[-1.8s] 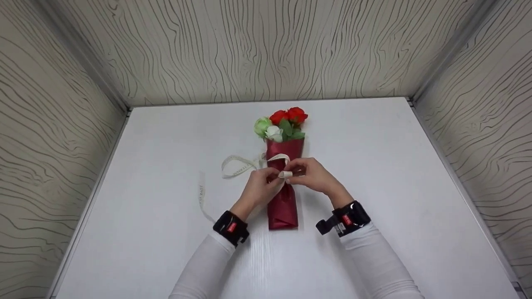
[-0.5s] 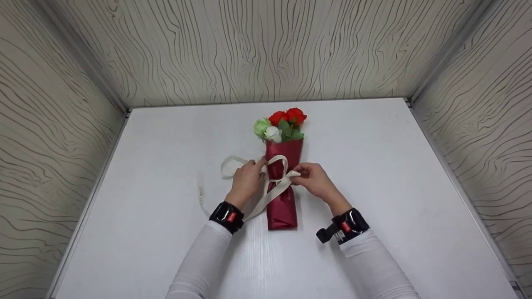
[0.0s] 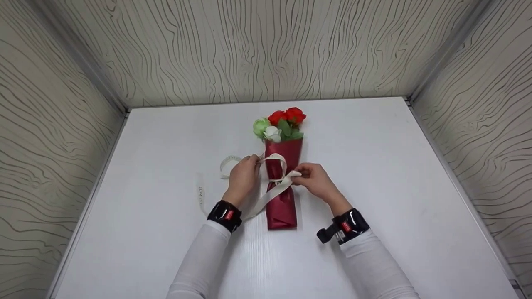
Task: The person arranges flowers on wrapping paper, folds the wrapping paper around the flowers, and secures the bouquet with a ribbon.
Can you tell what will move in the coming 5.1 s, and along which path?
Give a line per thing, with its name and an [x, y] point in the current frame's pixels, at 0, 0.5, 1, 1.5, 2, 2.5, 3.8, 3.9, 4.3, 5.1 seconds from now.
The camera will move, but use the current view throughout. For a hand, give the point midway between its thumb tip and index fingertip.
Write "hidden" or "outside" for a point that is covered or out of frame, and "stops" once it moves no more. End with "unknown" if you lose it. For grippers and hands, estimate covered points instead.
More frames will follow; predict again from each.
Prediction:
left hand: [267, 170] [264, 168] [274, 174] [269, 173] [247, 179] [244, 181] [304, 192] [305, 193] [298, 192] [284, 178]

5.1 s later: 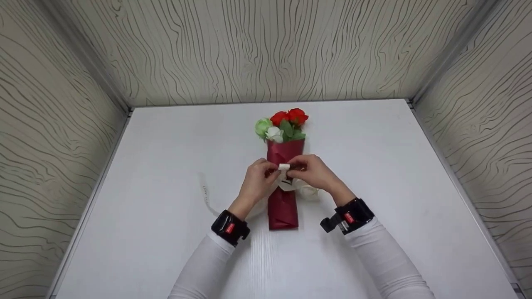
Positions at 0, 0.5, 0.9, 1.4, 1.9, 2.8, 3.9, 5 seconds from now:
left hand: [286, 178] [280, 178] [272, 179] [272, 179] [272, 180] [273, 182] [280, 195] [278, 195]
right hand: [294, 178] [317, 190] [343, 186] [334, 181] [296, 196] [297, 194] [288, 183] [289, 177]

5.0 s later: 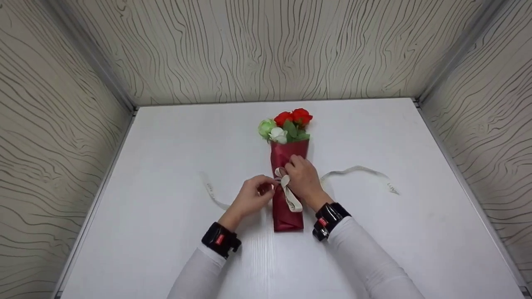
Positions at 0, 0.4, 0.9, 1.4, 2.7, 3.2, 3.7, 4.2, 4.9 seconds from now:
left hand: [281, 195] [286, 177] [283, 179] [279, 176] [263, 180] [257, 180] [256, 178] [253, 179] [246, 181]
right hand: [292, 177] [294, 177] [296, 182] [306, 192] [317, 177] [325, 170] [319, 175] [330, 170] [340, 171]

